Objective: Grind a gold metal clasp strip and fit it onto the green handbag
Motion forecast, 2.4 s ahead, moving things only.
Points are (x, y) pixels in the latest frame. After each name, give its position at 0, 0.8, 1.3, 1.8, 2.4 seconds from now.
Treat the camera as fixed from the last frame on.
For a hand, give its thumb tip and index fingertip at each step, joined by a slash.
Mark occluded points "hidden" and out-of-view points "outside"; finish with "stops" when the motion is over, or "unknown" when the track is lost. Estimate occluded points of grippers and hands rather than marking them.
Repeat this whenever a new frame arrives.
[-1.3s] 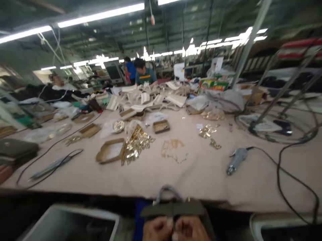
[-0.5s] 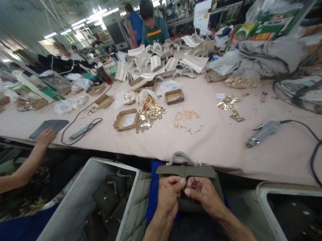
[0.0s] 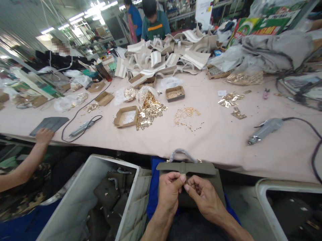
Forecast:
green handbag: (188, 185) (188, 188) (187, 194) (192, 194) (192, 188)
left hand: (188, 175)/(186, 181) (187, 177)/(184, 184) (182, 170)/(182, 175) (184, 163)/(185, 158) (186, 160)/(186, 158)
right hand: (186, 184)/(191, 194) (187, 190)/(196, 199) (188, 176)/(181, 178) (182, 155)/(186, 159) (186, 156)/(187, 158)

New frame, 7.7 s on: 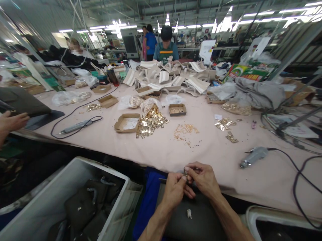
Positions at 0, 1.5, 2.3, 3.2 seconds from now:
green handbag: (189, 211) (197, 208) (196, 211) (194, 216)
left hand: (189, 176)/(192, 182) (189, 175)/(190, 172) (188, 175)/(189, 172) (187, 181)/(189, 179)
right hand: (185, 168)/(186, 169) (192, 171)/(186, 168) (187, 167)/(187, 170) (190, 174)/(184, 174)

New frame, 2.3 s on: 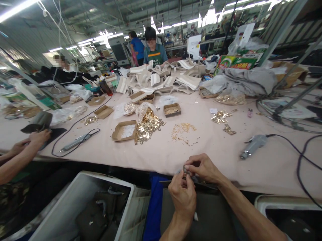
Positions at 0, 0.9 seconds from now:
left hand: (188, 175)/(189, 172) (187, 182)/(189, 180)
right hand: (185, 168)/(186, 171) (189, 175)/(184, 175)

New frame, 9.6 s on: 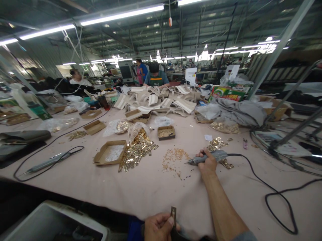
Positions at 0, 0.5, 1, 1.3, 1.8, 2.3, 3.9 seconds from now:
green handbag: hidden hidden (177, 239) outside outside outside outside
gold metal clasp strip: hidden hidden (174, 215) (175, 223) (175, 226) stops
gray corded rotary tool: (209, 157) (209, 157) (215, 158) (223, 185) (206, 205) (192, 207) (204, 207)
right hand: (205, 147)/(206, 152) (205, 147)/(206, 151) (209, 148)/(212, 150) (209, 173)/(214, 176) (190, 193)/(193, 197) (168, 207)/(174, 212) (183, 206)/(189, 212)

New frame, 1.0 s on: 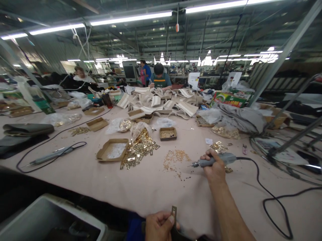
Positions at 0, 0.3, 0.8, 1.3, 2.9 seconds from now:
green handbag: (177, 236) outside outside outside outside
gold metal clasp strip: (174, 212) (175, 220) (175, 224) stops
gray corded rotary tool: (215, 161) (223, 185) (208, 202) (195, 203) (206, 203)
left hand: (177, 213)/(178, 221) (177, 222)/(180, 229) (174, 228)/(180, 230) (177, 231)/(182, 240) (177, 227)/(181, 231)
right hand: (210, 150)/(212, 153) (210, 173)/(215, 176) (193, 190)/(196, 195) (172, 202)/(177, 208) (186, 202)/(191, 207)

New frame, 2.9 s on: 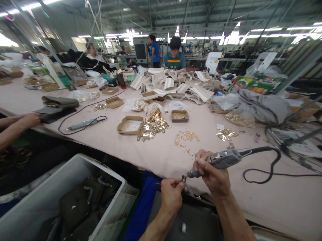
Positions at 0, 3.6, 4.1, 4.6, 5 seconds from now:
green handbag: (186, 220) hidden hidden (182, 185) (184, 217)
gold metal clasp strip: (184, 181) hidden hidden (182, 173) (182, 178)
gray corded rotary tool: (216, 163) (205, 134) (205, 134) (209, 132) (222, 151)
right hand: (199, 161)/(203, 165) (201, 127)/(204, 130) (201, 127)/(204, 130) (205, 126)/(207, 128) (213, 142)/(216, 145)

